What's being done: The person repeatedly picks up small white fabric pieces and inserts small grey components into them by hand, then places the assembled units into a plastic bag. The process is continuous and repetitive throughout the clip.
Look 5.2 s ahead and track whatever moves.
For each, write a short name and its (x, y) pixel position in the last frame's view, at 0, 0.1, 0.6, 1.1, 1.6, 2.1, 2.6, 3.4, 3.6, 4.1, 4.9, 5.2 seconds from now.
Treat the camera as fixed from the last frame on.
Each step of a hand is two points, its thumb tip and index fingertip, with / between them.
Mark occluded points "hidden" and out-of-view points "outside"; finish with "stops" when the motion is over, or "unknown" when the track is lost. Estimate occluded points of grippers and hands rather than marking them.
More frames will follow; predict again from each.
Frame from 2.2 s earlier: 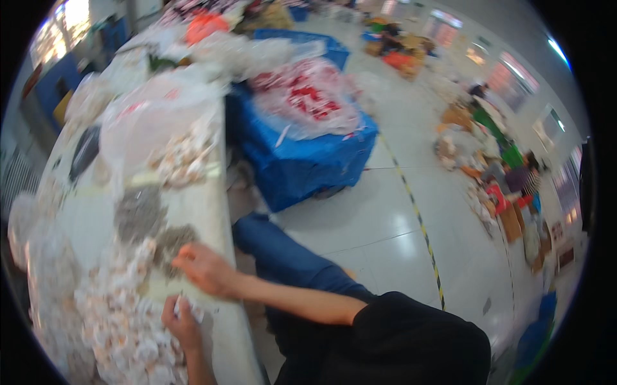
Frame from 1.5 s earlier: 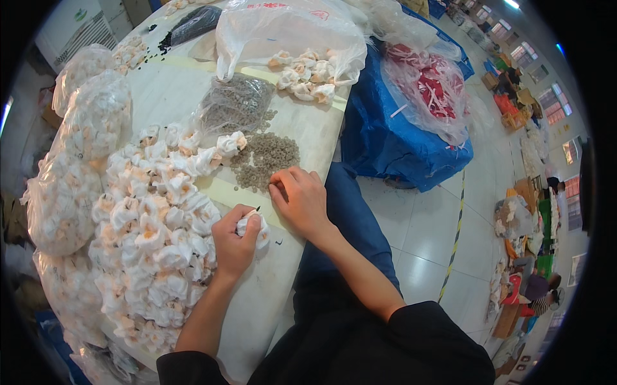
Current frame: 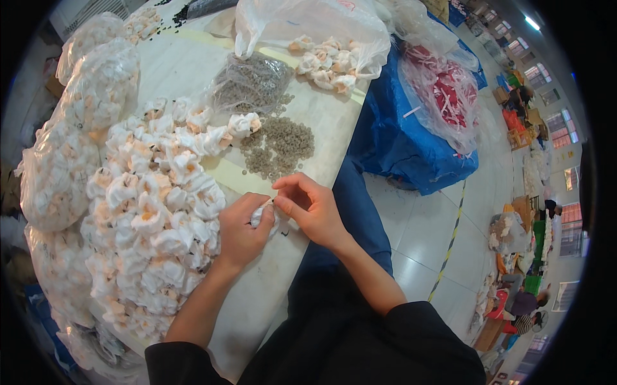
small white fabric piece: (263, 214) (264, 215) (267, 221) (266, 215) (266, 210) (262, 193) (257, 195) (259, 189) (266, 188) (264, 212) (261, 197) (263, 195)
left hand: (271, 205)/(270, 202) (272, 207)/(271, 203) (273, 215)/(276, 207) (272, 207)/(271, 205) (273, 206)/(271, 193) (262, 202)/(256, 178) (262, 203)/(255, 192) (261, 199)/(252, 181) (261, 195)/(246, 176) (266, 200)/(266, 203) (263, 203)/(260, 188) (263, 202)/(260, 185)
right hand: (279, 199)/(277, 194) (280, 203)/(281, 199) (279, 211)/(282, 207) (282, 202)/(284, 198) (286, 204)/(289, 199) (284, 204)/(285, 197) (276, 201)/(280, 195) (273, 205)/(273, 196) (276, 202)/(278, 193) (275, 210)/(279, 200) stops

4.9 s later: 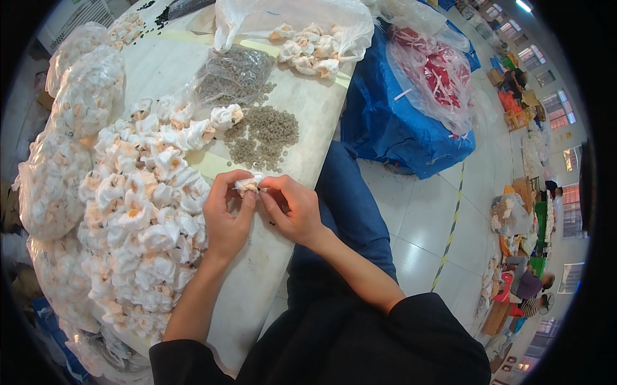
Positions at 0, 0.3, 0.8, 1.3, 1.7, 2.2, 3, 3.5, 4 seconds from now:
small white fabric piece: (248, 187) (250, 184) (254, 200) (254, 203) (250, 206) (253, 207) (255, 207) (253, 207) (243, 200)
left hand: (251, 193)/(247, 178) (250, 192)/(247, 175) (255, 201)/(259, 186) (260, 202)/(259, 199) (258, 202)/(257, 200) (258, 203)/(256, 203) (261, 202)/(259, 201) (259, 202)/(257, 204) (249, 196)/(250, 194)
right hand: (264, 193)/(264, 185) (261, 195)/(263, 187) (265, 196)/(268, 190) (264, 195)/(267, 188) (261, 198)/(264, 191) (263, 197)/(266, 195) (266, 198)/(270, 194) (273, 188)/(274, 185) (281, 133)/(282, 127)

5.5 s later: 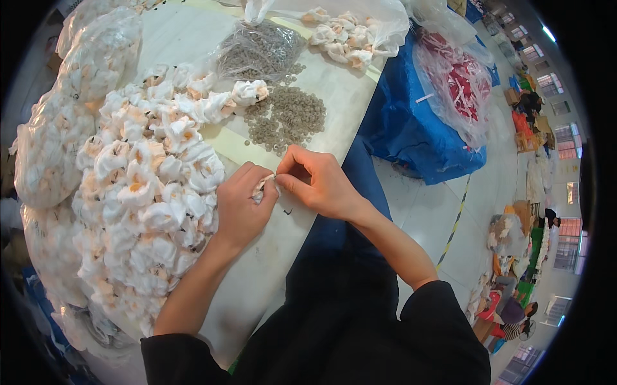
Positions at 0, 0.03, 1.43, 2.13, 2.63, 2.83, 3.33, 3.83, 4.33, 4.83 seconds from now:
small white fabric piece: (263, 187) (263, 186) (195, 87) stops
small white fabric piece: hidden hidden (315, 28) (307, 179) (294, 201) (279, 187) (289, 169) (282, 166) (287, 172) (267, 154)
left hand: (271, 182)/(270, 179) (272, 182)/(271, 180) (276, 182)/(276, 167) (252, 176)/(254, 151) (255, 167)/(264, 152) (256, 172)/(267, 162) (282, 190)/(273, 150) (277, 184)/(275, 154) (272, 182)/(286, 180) (262, 171)/(267, 158)
right hand: (280, 180)/(284, 176) (280, 181)/(285, 176) (309, 28)/(310, 19) (312, 181)/(313, 167) (298, 189)/(294, 175) (280, 186)/(279, 171) (297, 159)/(295, 153) (292, 158)/(292, 154) (288, 159)/(289, 156) (275, 170)/(282, 170)

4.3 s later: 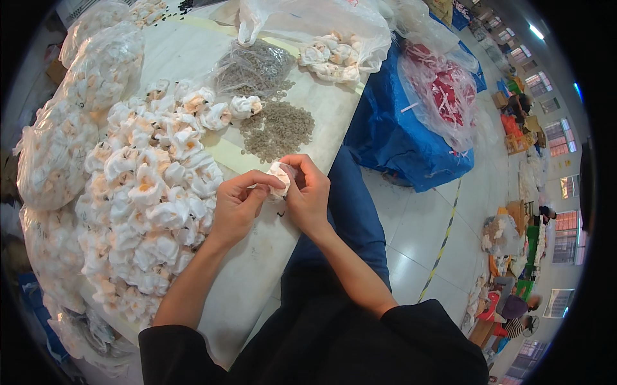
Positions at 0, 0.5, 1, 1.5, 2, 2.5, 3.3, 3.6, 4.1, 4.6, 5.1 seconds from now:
small white fabric piece: (280, 179) (261, 163) (258, 181) (266, 188) (257, 192) (250, 187) (250, 186) (251, 186) (253, 186) stops
small grey washer: hidden hidden hidden hidden hidden hidden (269, 138) (274, 138) (276, 165) (276, 171) (271, 177)
left hand: (266, 188)/(278, 186) (257, 178)/(261, 166) (263, 186)/(260, 167) (273, 187)/(272, 179) (267, 191)/(266, 190) (258, 183)/(258, 186) (256, 182)/(258, 184) (258, 180)/(259, 187) (259, 183)/(260, 186) (263, 186)/(263, 187) (264, 186)/(263, 184)
right hand: (280, 167)/(282, 165) (269, 177)/(275, 177) (273, 178)/(275, 180) (276, 180)/(278, 182) (274, 179)/(276, 184) (277, 142)/(278, 132) (273, 141)/(272, 136) (277, 144)/(277, 139) (278, 172)/(278, 164) (279, 176)/(278, 166) (275, 179)/(274, 170)

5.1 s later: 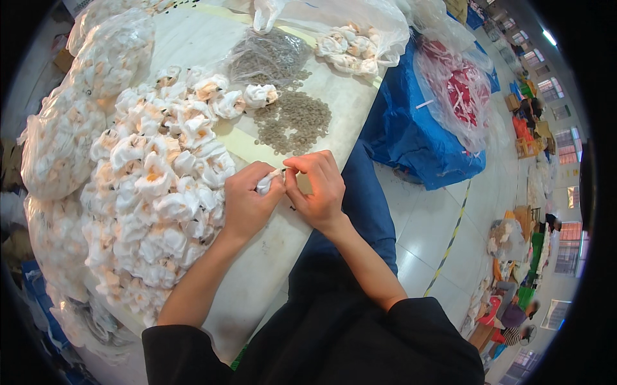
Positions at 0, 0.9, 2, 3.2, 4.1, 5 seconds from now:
small white fabric piece: (269, 181) (260, 180) (263, 181) (272, 189) (270, 162) (278, 166)
small grey washer: hidden (293, 152) (280, 166) (286, 179) hidden hidden
left hand: (277, 178)/(276, 176) (267, 176)/(268, 179) (271, 178)/(272, 182) (280, 185)/(278, 184) (275, 176)/(272, 151) (272, 174)/(263, 143)
right hand: (289, 171)/(289, 162) (294, 161)/(299, 149) (283, 165)/(281, 160) (291, 182)/(293, 182) (289, 175)/(292, 161) (289, 172)/(293, 163)

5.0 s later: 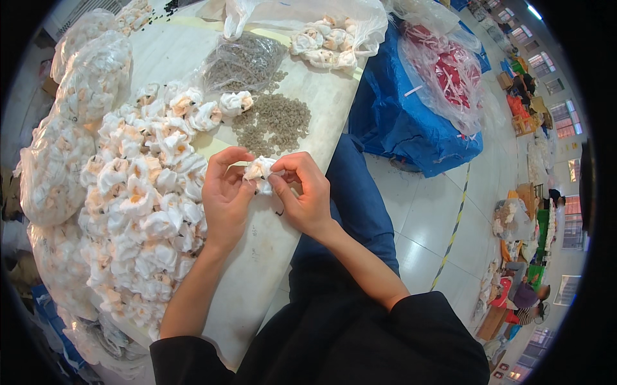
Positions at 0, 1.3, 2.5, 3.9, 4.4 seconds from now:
small white fabric piece: (260, 172) (251, 183) (253, 196) (260, 194) (266, 197)
left hand: (254, 182)/(243, 151) (246, 187)/(244, 161) (245, 183)/(238, 163) (258, 187)/(252, 163) (262, 182)/(261, 161)
right hand: (272, 178)/(275, 168) (255, 198)/(253, 172) (253, 202)/(246, 181) (270, 189)/(269, 179) (272, 190)/(273, 185)

